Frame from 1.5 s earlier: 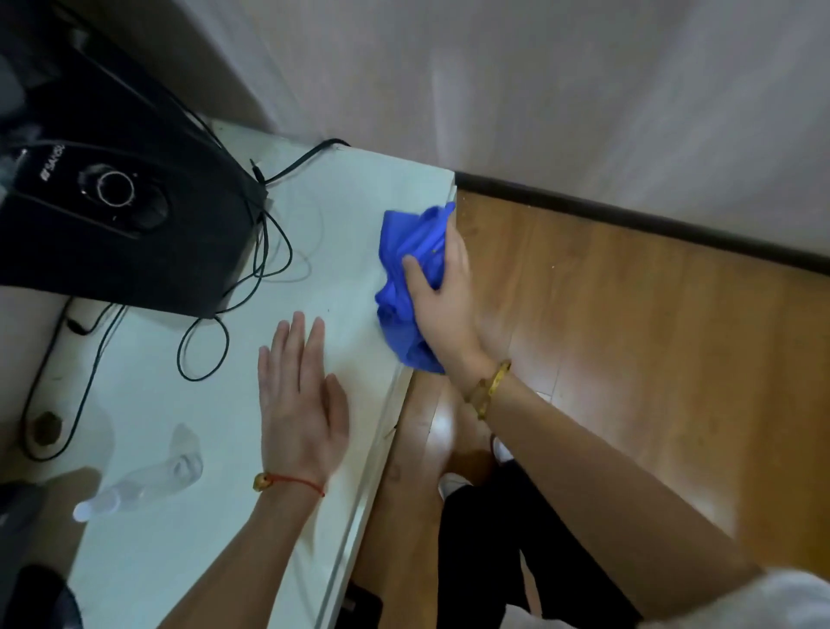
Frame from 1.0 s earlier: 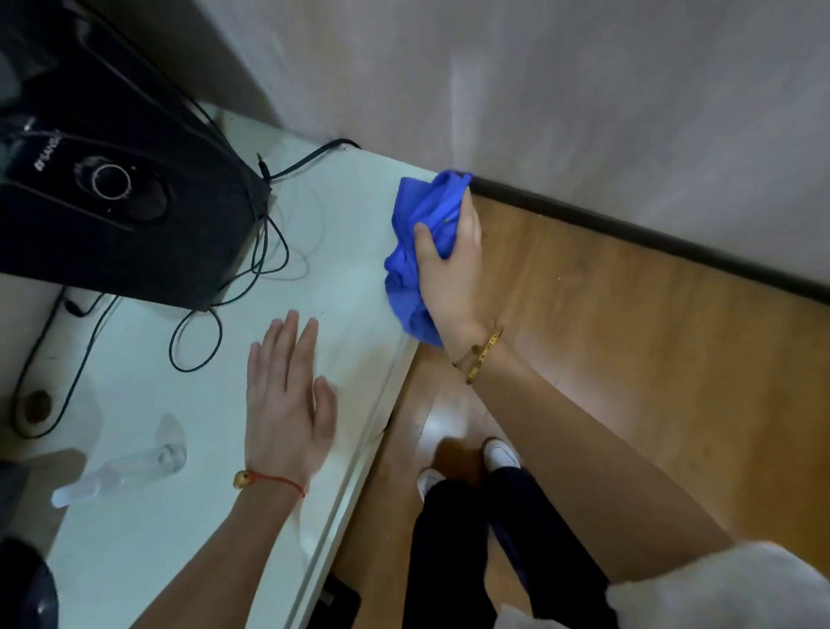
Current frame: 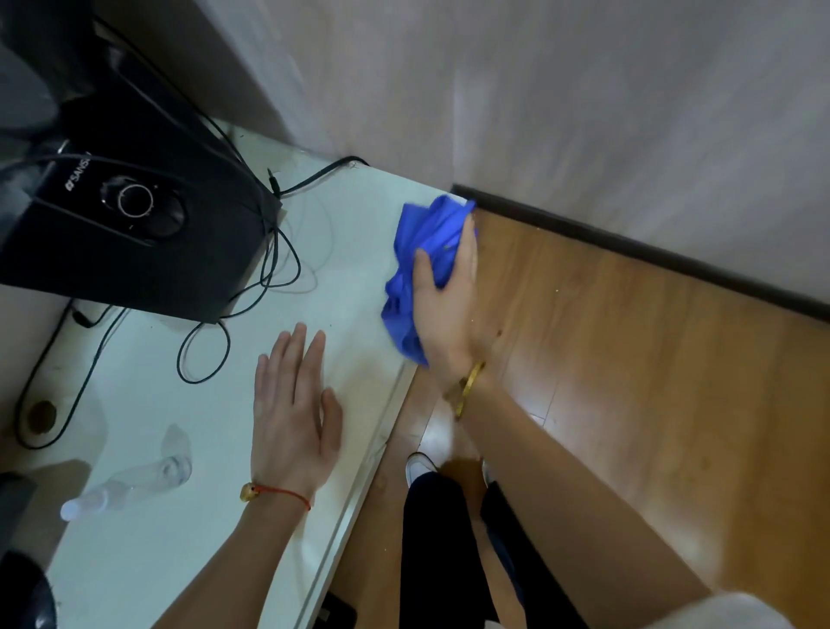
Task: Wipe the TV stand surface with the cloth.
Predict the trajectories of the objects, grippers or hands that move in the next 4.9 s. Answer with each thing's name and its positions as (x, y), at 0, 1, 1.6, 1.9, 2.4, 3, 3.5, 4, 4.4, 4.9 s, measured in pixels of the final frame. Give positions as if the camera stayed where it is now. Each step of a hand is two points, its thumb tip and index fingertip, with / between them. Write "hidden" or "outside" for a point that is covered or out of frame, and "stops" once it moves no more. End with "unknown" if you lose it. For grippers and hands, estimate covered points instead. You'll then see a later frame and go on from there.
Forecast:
blue cleaning cloth: (420, 270) (410, 304) (345, 460) (343, 461) (349, 445) (327, 495) (337, 479) (375, 390) (407, 308) (389, 354)
left hand: (323, 387)/(315, 336) (315, 405)/(307, 354) (254, 544)/(251, 481) (252, 545)/(249, 483) (253, 546)/(250, 481) (255, 547)/(250, 482) (255, 541)/(252, 476) (305, 424)/(302, 366) stops
right hand: (423, 250)/(467, 217) (407, 291)/(454, 249) (335, 451)/(389, 400) (333, 453)/(386, 400) (341, 437)/(394, 384) (319, 490)/(371, 437) (324, 469)/(383, 411) (369, 374)/(417, 325) (398, 295)/(445, 250) (384, 338)/(434, 291)

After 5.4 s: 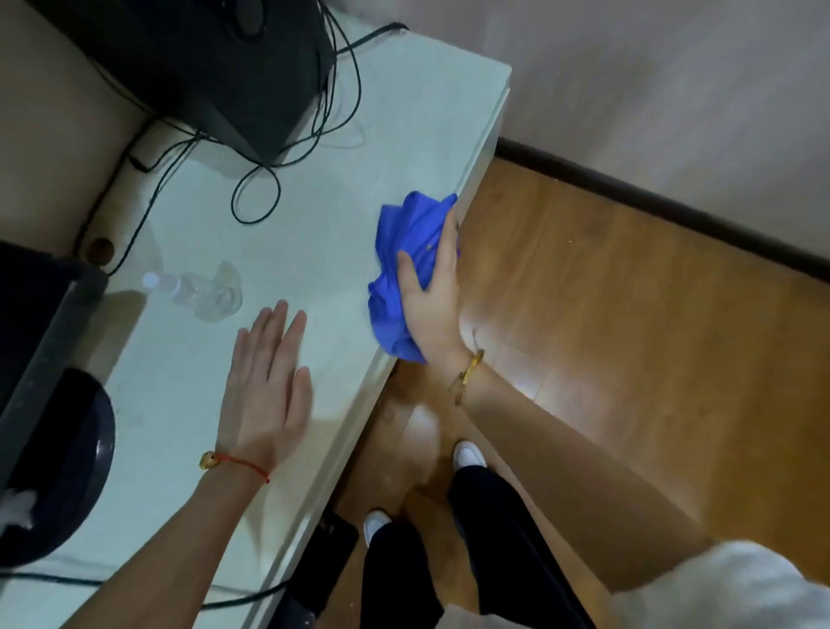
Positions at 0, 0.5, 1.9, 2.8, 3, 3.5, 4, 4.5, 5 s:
blue cleaning cloth: (403, 267) (350, 371) (331, 402) (341, 385) (290, 484) (290, 485) (305, 457) (335, 407) (428, 232)
left hand: (298, 367)/(295, 314) (248, 459)/(248, 403) (226, 480)/(230, 422) (227, 479)/(232, 423) (227, 481)/(233, 422) (228, 480)/(232, 423) (227, 479)/(233, 422) (229, 478)/(235, 422) (337, 316)/(340, 261)
right hand: (398, 253)/(446, 214) (345, 358)/(400, 312) (322, 392)/(380, 347) (336, 371)/(392, 327) (285, 472)/(343, 421) (284, 473)/(342, 421) (300, 447)/(354, 396) (329, 391)/(384, 339) (420, 201)/(469, 164)

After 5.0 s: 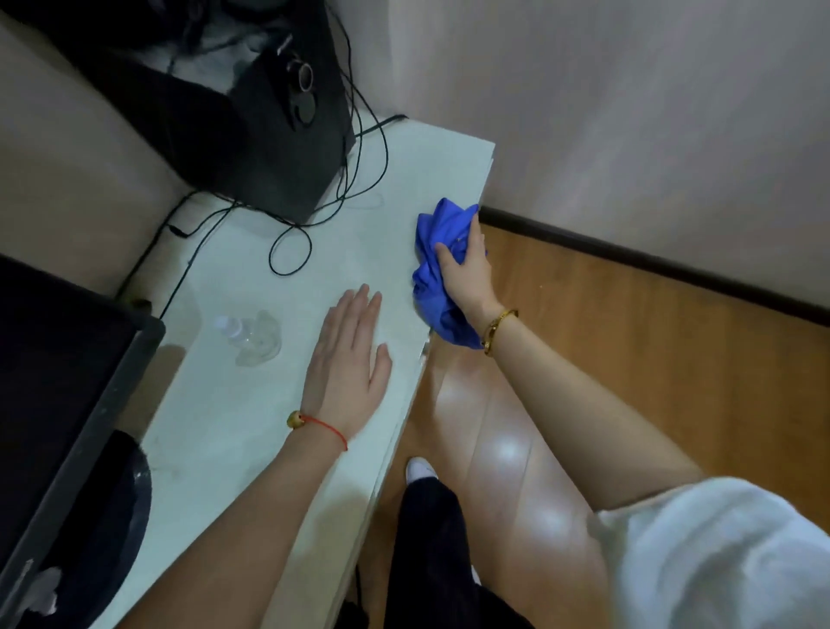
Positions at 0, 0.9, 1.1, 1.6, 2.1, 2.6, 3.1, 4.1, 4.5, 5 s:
blue cleaning cloth: (442, 270) (482, 173) (477, 166) (480, 174) (467, 206) (466, 202) (470, 190) (437, 285) (413, 346) (421, 323)
left hand: (376, 343)/(373, 296) (434, 199)/(423, 167) (439, 195)/(423, 164) (439, 197)/(424, 163) (421, 218)/(416, 185) (405, 247)/(398, 211) (406, 247)/(399, 210) (351, 346)/(352, 301) stops
right hand: (436, 243)/(471, 213) (471, 150)/(477, 152) (457, 143)/(454, 140) (469, 138)/(460, 134) (468, 184)/(492, 163) (473, 172)/(495, 155) (479, 162)/(502, 148) (436, 251)/(467, 226) (411, 316)/(448, 283) (420, 289)/(457, 260)

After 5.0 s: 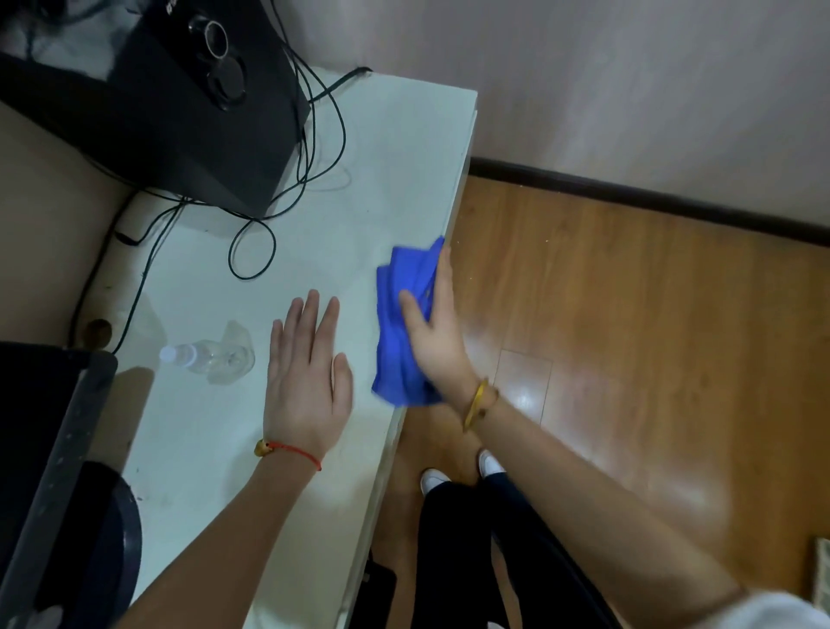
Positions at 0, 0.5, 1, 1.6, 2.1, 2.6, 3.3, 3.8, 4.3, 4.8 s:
blue cleaning cloth: (406, 322) (416, 289) (422, 273) (438, 204) (426, 254) (350, 506) (365, 456) (366, 446) (367, 438) (360, 463)
left hand: (332, 355)/(328, 302) (333, 352)/(328, 301) (334, 353)/(330, 300) (333, 352)/(329, 299) (334, 351)/(328, 300) (277, 510)/(275, 449) (261, 539)/(262, 478) stops
right hand: (401, 285)/(442, 244) (410, 251)/(448, 214) (415, 237)/(452, 200) (432, 159)/(469, 132) (422, 221)/(457, 182) (347, 479)/(395, 420) (358, 433)/(405, 382) (364, 422)/(408, 373) (365, 413)/(410, 365) (354, 437)/(401, 383)

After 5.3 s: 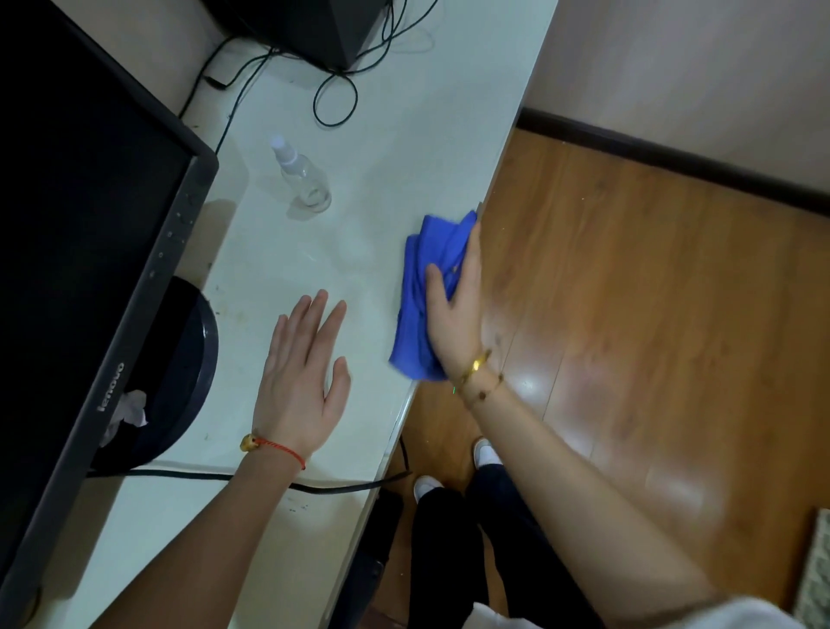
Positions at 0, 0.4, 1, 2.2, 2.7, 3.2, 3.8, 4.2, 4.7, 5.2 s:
blue cleaning cloth: (427, 296) (440, 266) (460, 226) (436, 494) (303, 608) (321, 558) (344, 497) (325, 538) outside (232, 628)
left hand: (334, 356)/(335, 304) (336, 355)/(337, 302) (360, 316)/(356, 266) (281, 470)/(289, 412) (228, 616)/(231, 547) (239, 564)/(238, 499) (245, 561)/(240, 496) (244, 561)/(240, 496) (244, 558)/(242, 495) outside
right hand: (433, 266)/(478, 225) (448, 237)/(489, 201) (465, 184)/(505, 152) (441, 460)/(465, 400) (304, 570)/(356, 515) (322, 525)/(365, 473) (344, 465)/(383, 428) (324, 508)/(374, 458) (329, 580)/(333, 562) outside/(170, 616)

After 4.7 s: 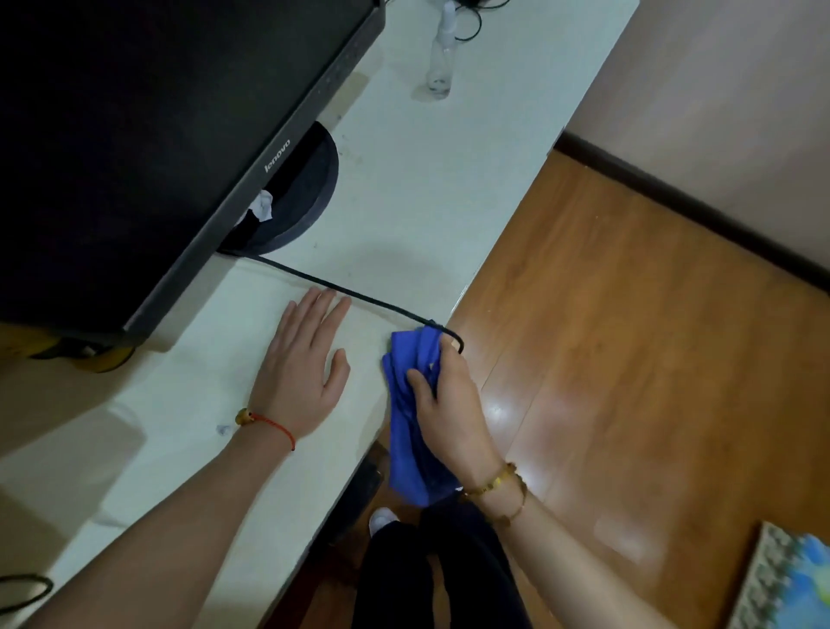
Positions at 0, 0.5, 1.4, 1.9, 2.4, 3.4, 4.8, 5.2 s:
blue cleaning cloth: (416, 412) (332, 382) (273, 444) (297, 505) (309, 494) (335, 455) (215, 396) (289, 515)
left hand: (336, 347)/(341, 298) (224, 445)/(203, 400) (179, 579)/(132, 554) (210, 602)/(163, 582) outside/(162, 599) (204, 589)/(156, 559) (161, 618)/(120, 600) outside
right hand: (413, 369)/(421, 354) (305, 421)/(278, 364) (256, 493)/(206, 463) (306, 544)/(247, 548) (315, 524)/(261, 524) (343, 486)/(288, 486) (181, 438)/(141, 416) (309, 554)/(245, 558)

